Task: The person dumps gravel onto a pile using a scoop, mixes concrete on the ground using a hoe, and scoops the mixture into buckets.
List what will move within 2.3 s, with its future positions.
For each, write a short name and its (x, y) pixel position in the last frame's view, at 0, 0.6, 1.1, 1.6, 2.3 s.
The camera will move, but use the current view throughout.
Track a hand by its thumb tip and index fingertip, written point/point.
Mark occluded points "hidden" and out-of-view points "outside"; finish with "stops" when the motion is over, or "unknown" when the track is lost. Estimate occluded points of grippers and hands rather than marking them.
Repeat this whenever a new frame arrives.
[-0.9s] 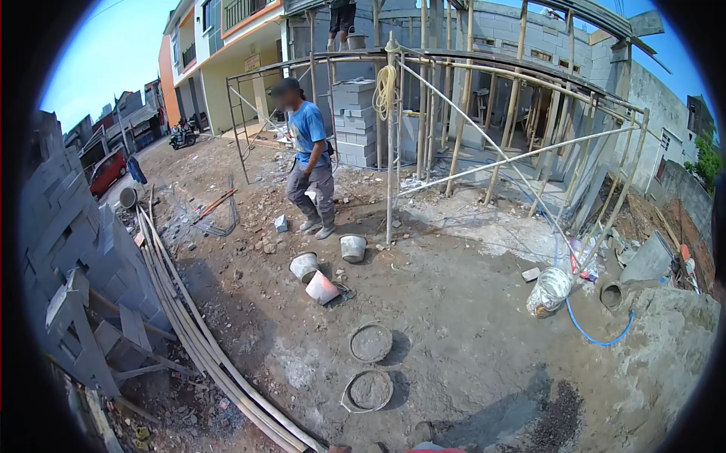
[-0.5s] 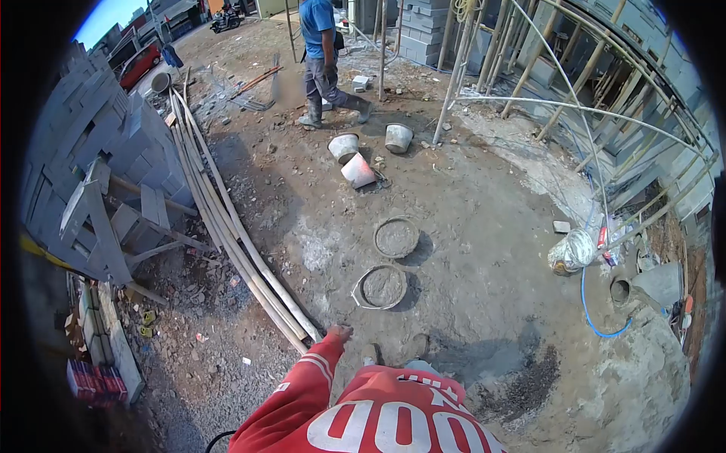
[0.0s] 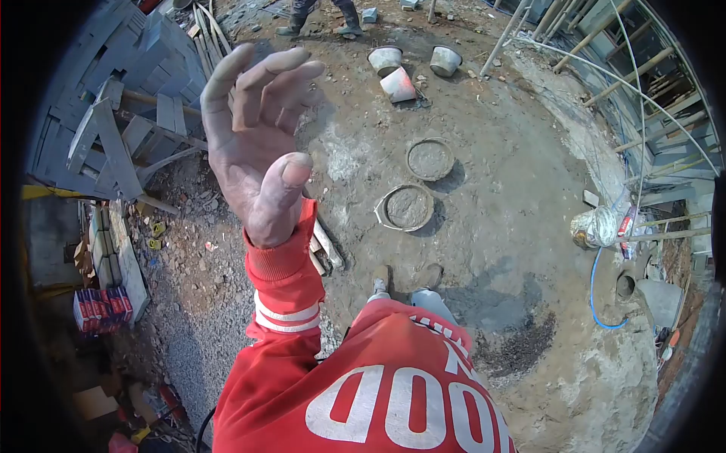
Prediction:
wooden-handled hoe: hidden (446, 321) (485, 273) (487, 250) hidden
left hand: (301, 163)/(236, 46) (473, 131)/(462, 89) (328, 271)/(321, 266) (347, 244)/(343, 238) (289, 194)/(287, 194)
right hand: (458, 319)/(459, 320) (438, 341)/(436, 344) (479, 290)/(484, 283) (482, 249)/(484, 248) (391, 202)/(391, 206)

